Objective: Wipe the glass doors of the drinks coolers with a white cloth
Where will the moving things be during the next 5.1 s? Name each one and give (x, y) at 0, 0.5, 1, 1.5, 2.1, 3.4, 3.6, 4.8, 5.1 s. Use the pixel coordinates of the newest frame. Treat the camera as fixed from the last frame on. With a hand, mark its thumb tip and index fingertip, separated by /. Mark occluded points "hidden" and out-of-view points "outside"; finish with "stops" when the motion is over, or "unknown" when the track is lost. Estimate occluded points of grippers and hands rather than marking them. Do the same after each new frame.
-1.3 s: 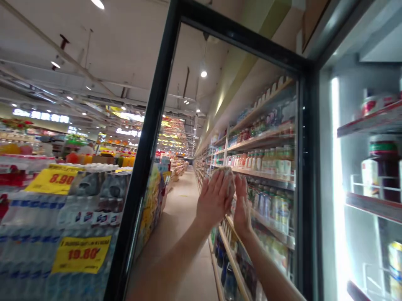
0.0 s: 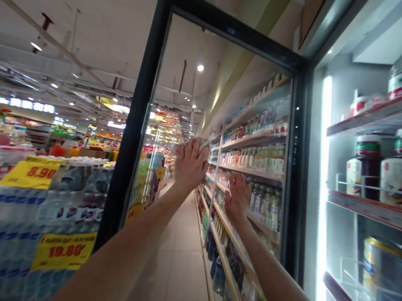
white cloth: (198, 150) (210, 176) (198, 173) (205, 165) (203, 171) (187, 213) (181, 215) (179, 201) (188, 197)
left hand: (207, 167)/(209, 152) (211, 185)/(220, 173) (202, 187)/(214, 177) (216, 180)/(222, 167) (207, 187)/(216, 174) (187, 230)/(200, 218) (184, 233)/(196, 220) (184, 223)/(195, 211) (189, 214)/(201, 202)
right hand: (228, 192)/(230, 176) (227, 191)/(229, 176) (227, 192)/(228, 176) (233, 194)/(238, 178) (236, 195)/(237, 178) (233, 193)/(232, 180) stops

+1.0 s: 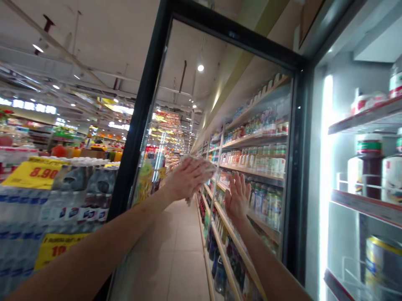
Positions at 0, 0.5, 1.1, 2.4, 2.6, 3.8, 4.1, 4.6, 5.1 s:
white cloth: (199, 172) (206, 164) (204, 170) (188, 211) (183, 213) (181, 200) (189, 196) (184, 197) (241, 209)
left hand: (203, 185)/(215, 176) (217, 179)/(223, 166) (208, 185)/(217, 173) (189, 228)/(201, 217) (185, 231)/(197, 218) (185, 222)/(197, 209) (191, 213)/(202, 201) (184, 215)/(186, 195) (166, 225)/(165, 207)
right hand: (228, 190)/(229, 175) (234, 192)/(239, 176) (237, 194)/(238, 177) (234, 192)/(233, 179) (233, 192)/(232, 179) (232, 190)/(231, 179) (232, 190)/(231, 179) (190, 206)/(193, 186) (232, 211)/(235, 198)

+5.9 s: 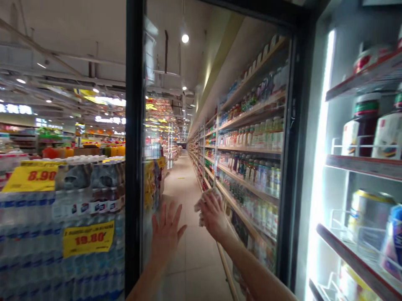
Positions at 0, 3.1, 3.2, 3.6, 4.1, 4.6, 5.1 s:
white cloth: (206, 205) hidden (230, 174) (264, 185) (272, 145) (254, 164) (270, 173)
left hand: (181, 222)/(180, 206) (186, 233)/(193, 228) (185, 217)/(193, 207) (189, 211)/(194, 197) (188, 207)/(193, 193) stops

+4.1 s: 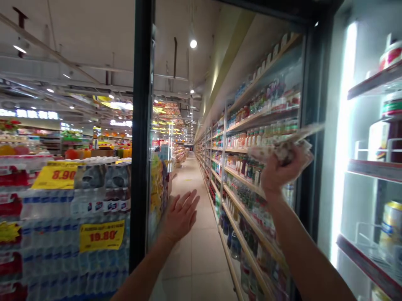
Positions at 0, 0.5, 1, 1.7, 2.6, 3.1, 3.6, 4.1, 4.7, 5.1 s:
white cloth: (286, 149) (265, 168) (283, 178) (239, 182) (240, 183) (247, 182) (257, 170) (279, 165) (285, 177) (282, 179)
right hand: (261, 164)/(268, 154) (258, 175)/(265, 163) (266, 184)/(273, 172) (246, 191)/(239, 180) (245, 194)/(238, 183) (243, 192)/(241, 180) (263, 172)/(261, 170) (265, 178)/(270, 166) (272, 183)/(281, 172) (267, 185)/(274, 172)

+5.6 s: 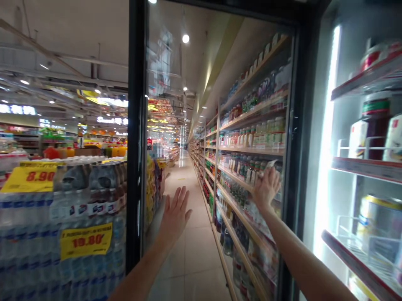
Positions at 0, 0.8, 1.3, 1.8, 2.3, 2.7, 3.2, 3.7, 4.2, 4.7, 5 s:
white cloth: (269, 172) (255, 190) (262, 175) (250, 177) (248, 191) (255, 191) (237, 181) (218, 180) (238, 180) (230, 177) (278, 173)
left hand: (189, 208)/(189, 191) (189, 207)/(189, 190) (189, 207)/(189, 191) (192, 210)/(190, 191) (189, 217)/(189, 194) (189, 216)/(189, 193) stops
right hand: (255, 181)/(261, 168) (243, 195)/(248, 182) (248, 184)/(254, 172) (237, 192)/(242, 178) (237, 197)/(241, 183) (244, 197)/(247, 183) (230, 190)/(230, 176) (217, 189)/(213, 178) (233, 186)/(233, 174) (232, 186)/(229, 173) (263, 176)/(269, 165)

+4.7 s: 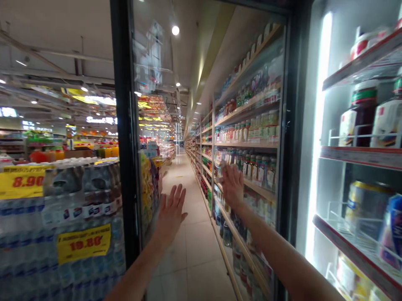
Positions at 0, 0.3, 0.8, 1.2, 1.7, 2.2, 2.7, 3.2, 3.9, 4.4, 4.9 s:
white cloth: (226, 172) (272, 166) (250, 162) (223, 173) (203, 180) (207, 172) (198, 225) (183, 212) (174, 167) (156, 157) (176, 158)
left hand: (185, 210)/(185, 190) (186, 210)/(185, 190) (186, 210)/(186, 189) (186, 210)/(186, 189) (192, 202)/(193, 186) (207, 186)/(212, 175) (191, 232)/(203, 228) (177, 220)/(189, 215) (185, 183)/(191, 173) (166, 159)/(164, 147) (185, 171)/(183, 156)
right hand: (228, 180)/(225, 168) (258, 169)/(264, 158) (239, 171)/(240, 160) (221, 184)/(217, 172) (202, 192)/(202, 176) (225, 182)/(228, 169) (223, 184)/(223, 172) stops

